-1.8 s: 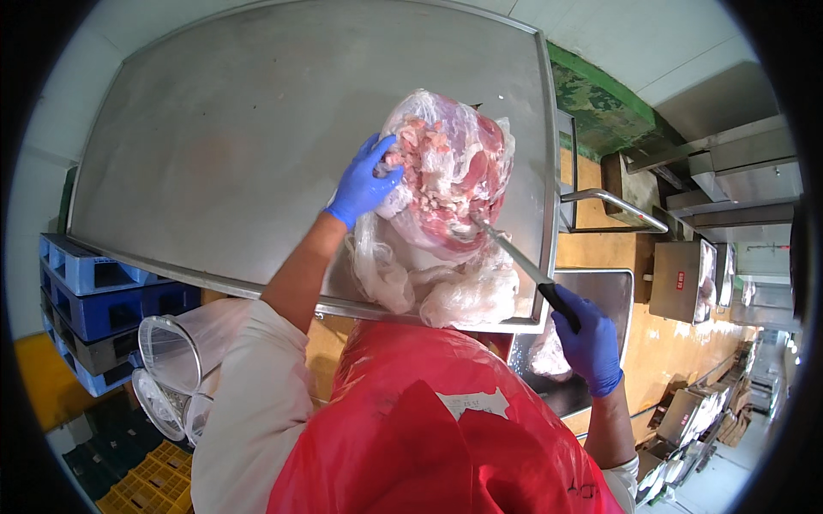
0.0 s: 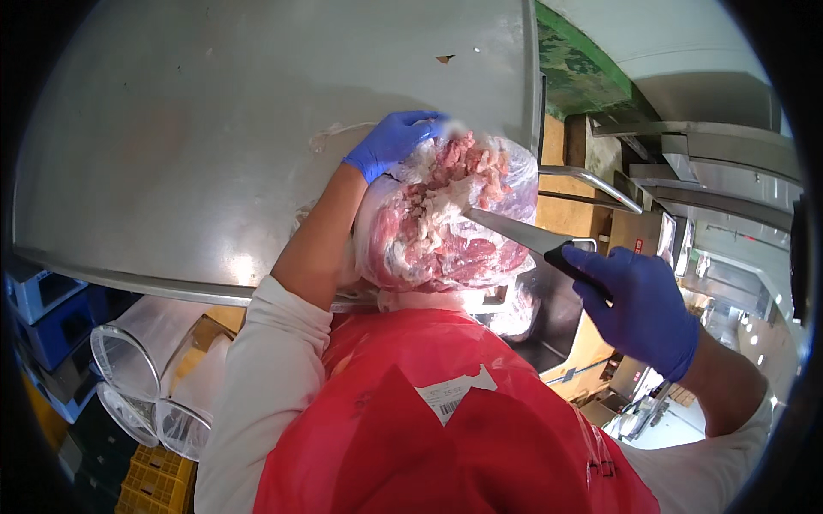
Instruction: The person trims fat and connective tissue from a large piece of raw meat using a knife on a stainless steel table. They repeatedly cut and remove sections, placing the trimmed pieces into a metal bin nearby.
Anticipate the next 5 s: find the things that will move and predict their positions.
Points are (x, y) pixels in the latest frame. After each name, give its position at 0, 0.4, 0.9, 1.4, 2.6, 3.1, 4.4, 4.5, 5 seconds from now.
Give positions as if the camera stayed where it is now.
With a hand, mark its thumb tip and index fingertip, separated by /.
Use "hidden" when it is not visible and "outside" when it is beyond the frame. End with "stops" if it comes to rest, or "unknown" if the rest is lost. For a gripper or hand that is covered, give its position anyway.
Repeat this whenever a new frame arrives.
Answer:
large raw meat cut in plastic wrap: (447, 212) (445, 212) (443, 206) (441, 200) (449, 202) (417, 198) (434, 189) (428, 187) (425, 173)
black-handled knife: (540, 242) (514, 244) (499, 257) (476, 253) (515, 261) (465, 255) (451, 267) (453, 272) (471, 271)
left hand: (438, 127)/(444, 120) (448, 130)/(443, 123) (445, 121)/(441, 117) (436, 118)/(438, 114) (433, 120)/(426, 120) (396, 111)/(394, 117) (390, 157)/(389, 135) (383, 160)/(382, 137) (380, 154)/(379, 148)
right hand: (588, 287)/(577, 252) (548, 298)/(535, 256) (509, 308)/(513, 276) (473, 292)/(485, 271) (549, 335)/(543, 287) (478, 299)/(474, 268) (433, 316)/(455, 292) (437, 320)/(460, 296) (460, 313)/(483, 291)

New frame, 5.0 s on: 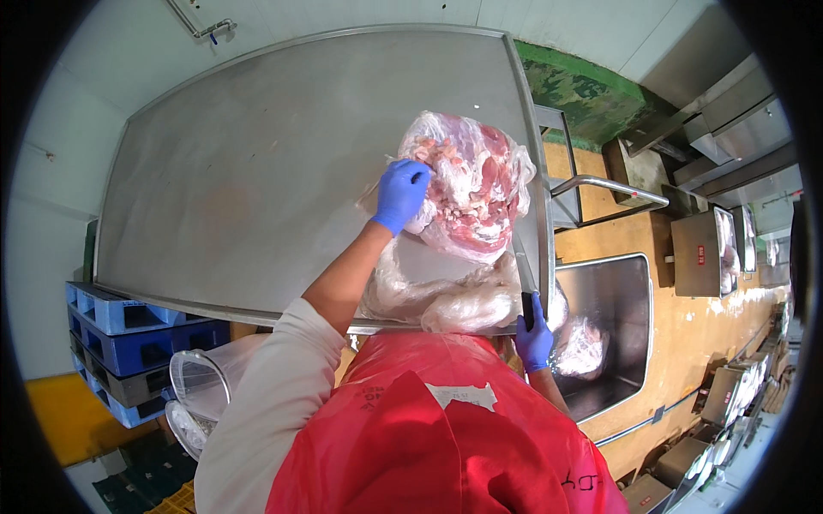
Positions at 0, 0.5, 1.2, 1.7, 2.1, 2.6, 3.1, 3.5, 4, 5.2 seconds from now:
large raw meat cut in plastic wrap: (463, 184) (459, 193) (458, 193) (457, 193) (453, 193) (454, 193) (453, 193) (455, 193) (465, 193) (471, 202)
black-handled knife: (525, 276) (533, 265) (550, 254) (537, 248) (533, 250) (538, 254) (516, 271) (514, 236) (504, 216) (523, 260)
left hand: (428, 174)/(426, 170) (393, 179)/(395, 172) (414, 195)/(394, 188) (433, 193)/(422, 189) (427, 190)/(417, 192) (428, 189)/(421, 193) (437, 193)/(429, 199) (436, 180)/(431, 169) (430, 155)/(429, 136) (434, 150)/(431, 141)
right hand: (521, 318)/(539, 293) (531, 299)/(545, 279) (554, 289)/(559, 282) (548, 284)/(547, 279) (543, 288)/(542, 283) (548, 295)/(549, 284) (544, 321)/(545, 289) (551, 272)/(546, 249) (534, 237)/(541, 231) (541, 298)/(539, 269)

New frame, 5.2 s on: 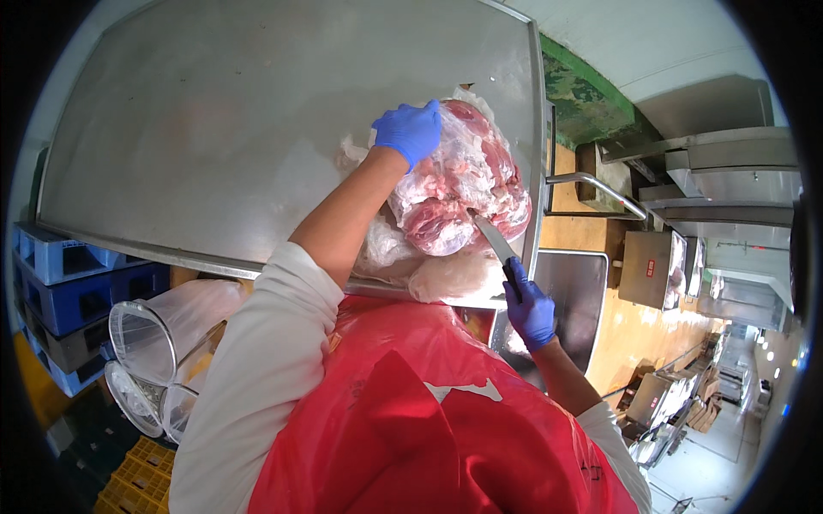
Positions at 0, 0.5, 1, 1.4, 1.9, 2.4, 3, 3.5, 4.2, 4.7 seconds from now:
large raw meat cut in plastic wrap: (458, 177) (458, 172) (456, 165) (457, 176) (454, 180) (455, 164) (456, 172) (444, 164) (442, 173) (446, 171)
black-handled knife: (499, 247) (494, 247) (539, 226) (525, 226) (523, 209) (517, 221) (525, 229) (514, 228) (504, 241) (542, 251)
left hand: (432, 116)/(429, 106) (418, 110)/(413, 108) (410, 116)/(399, 110) (451, 128)/(422, 89) (466, 123)/(442, 108) (452, 111)/(427, 101) (469, 114)/(448, 103) (460, 101)/(444, 95) (462, 115)/(453, 107) (453, 110)/(443, 107)
right hand: (509, 286)/(514, 259) (490, 282)/(504, 258) (569, 257)/(563, 238) (557, 259)/(550, 241) (543, 248)/(538, 225) (520, 280)/(530, 236) (539, 284)/(534, 247) (514, 282)/(519, 243) (515, 302)/(515, 258) (547, 292)/(564, 266)

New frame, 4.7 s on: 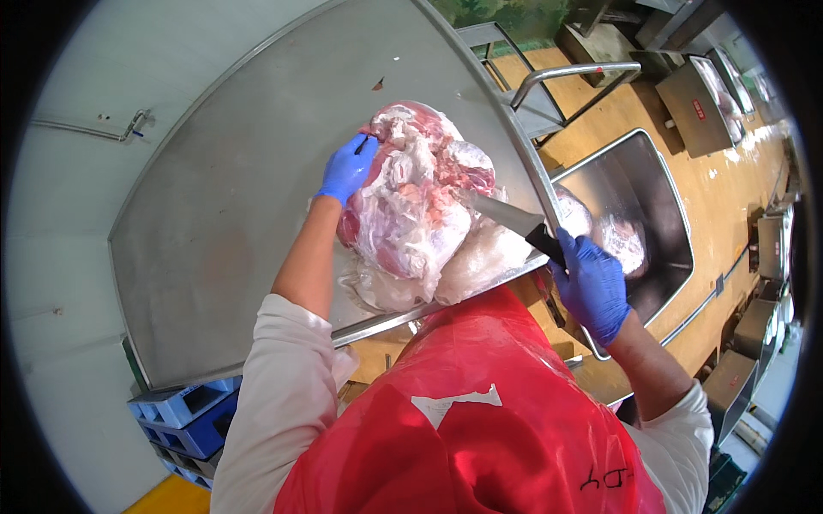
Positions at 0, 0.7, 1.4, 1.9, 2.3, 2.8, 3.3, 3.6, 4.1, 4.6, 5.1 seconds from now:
large raw meat cut in plastic wrap: (411, 190) (419, 199) (416, 195) (416, 194) (406, 189) (405, 189) (412, 201) (411, 185) (393, 165) (397, 174) (398, 174)
black-handled knife: (521, 222) (484, 205) (510, 247) (494, 240) (485, 242) (480, 240) (472, 248) (458, 234) (444, 223) (460, 241) (463, 245)
left hand: (372, 140)/(370, 138) (385, 140)/(382, 139) (379, 138)/(377, 137) (380, 143)/(380, 142) (366, 139)/(364, 138) (364, 135)/(361, 135) (370, 141)/(365, 146) (385, 156)/(368, 144) (399, 207)/(383, 191) (391, 191)/(391, 179) (386, 196)/(389, 183)
right hand: (550, 262)/(555, 224) (521, 244)/(534, 223) (532, 304)/(545, 278) (510, 272)/(519, 278) (498, 279)/(504, 268) (501, 278)/(503, 263) (485, 273)/(487, 265) (469, 260)/(475, 253) (454, 255)/(460, 243) (478, 282)/(487, 278) (477, 280)/(482, 296)

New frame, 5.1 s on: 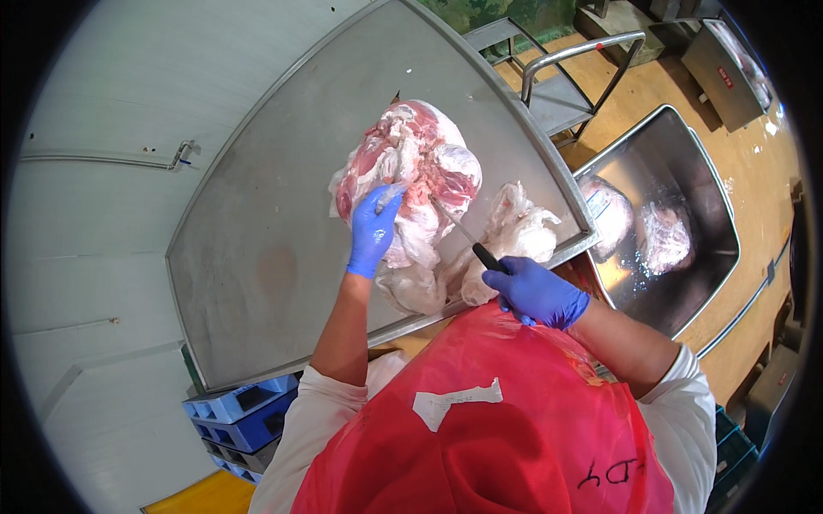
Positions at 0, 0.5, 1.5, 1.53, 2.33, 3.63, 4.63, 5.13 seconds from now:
large raw meat cut in plastic wrap: (408, 176) (408, 175) (407, 182) (405, 184) (429, 188) (450, 208) (412, 181) (403, 178)
black-handled knife: (469, 239) (463, 235) (471, 210) (473, 213) (481, 223) (524, 230) (497, 229) (544, 215)
left hand: (397, 198)/(400, 186) (398, 192)/(401, 180) (358, 160)/(349, 155) (354, 160)/(341, 157) (372, 160)/(374, 160) (405, 186)/(380, 185) (360, 173)/(352, 169) (385, 179)/(364, 176)
right hand: (484, 274)/(494, 292) (463, 267)/(475, 254) (489, 228)/(502, 233) (493, 230)/(504, 233) (493, 253)/(503, 261) (546, 245)/(556, 250) (510, 233)/(517, 234) (556, 252)/(568, 250)

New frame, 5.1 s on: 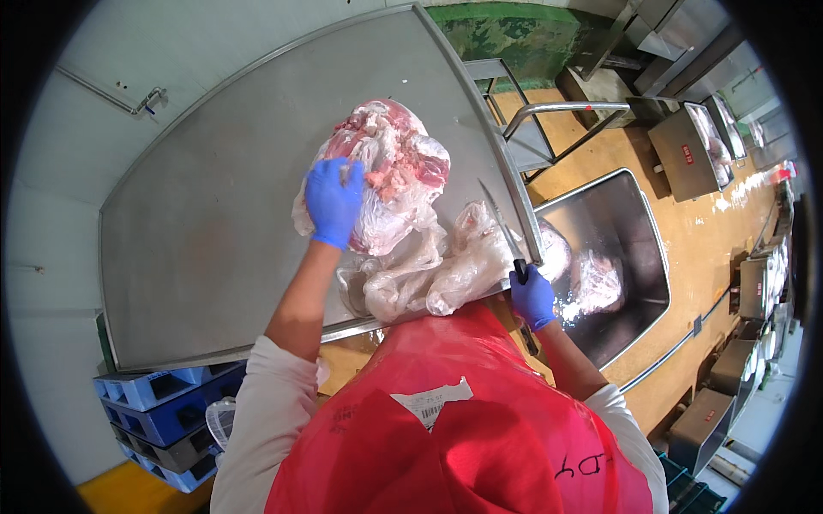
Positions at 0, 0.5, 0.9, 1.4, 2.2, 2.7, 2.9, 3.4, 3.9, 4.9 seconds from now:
large raw meat cut in plastic wrap: (382, 173) (375, 166) (368, 177) (360, 177) (361, 174) (361, 177) (361, 178) (362, 180) (361, 179) (369, 177)
black-handled knife: (507, 235) (489, 194) stops
left hand: (365, 169)/(343, 162) (397, 183)/(396, 185) (407, 222)/(400, 209) (397, 207)/(371, 176) (368, 178)/(346, 160) (366, 178)/(347, 163) (368, 180)/(349, 165) (370, 182)/(352, 166) (369, 183)/(352, 168) (363, 192)/(353, 173)
right hand: (507, 273)/(518, 273) (443, 196)/(447, 199) (396, 194)/(403, 202) (405, 155)/(401, 160) (400, 157)/(395, 167) (402, 154)/(398, 161) (400, 147)/(394, 153) (408, 141)/(401, 149) (401, 163)/(398, 166) (380, 192)/(386, 188)

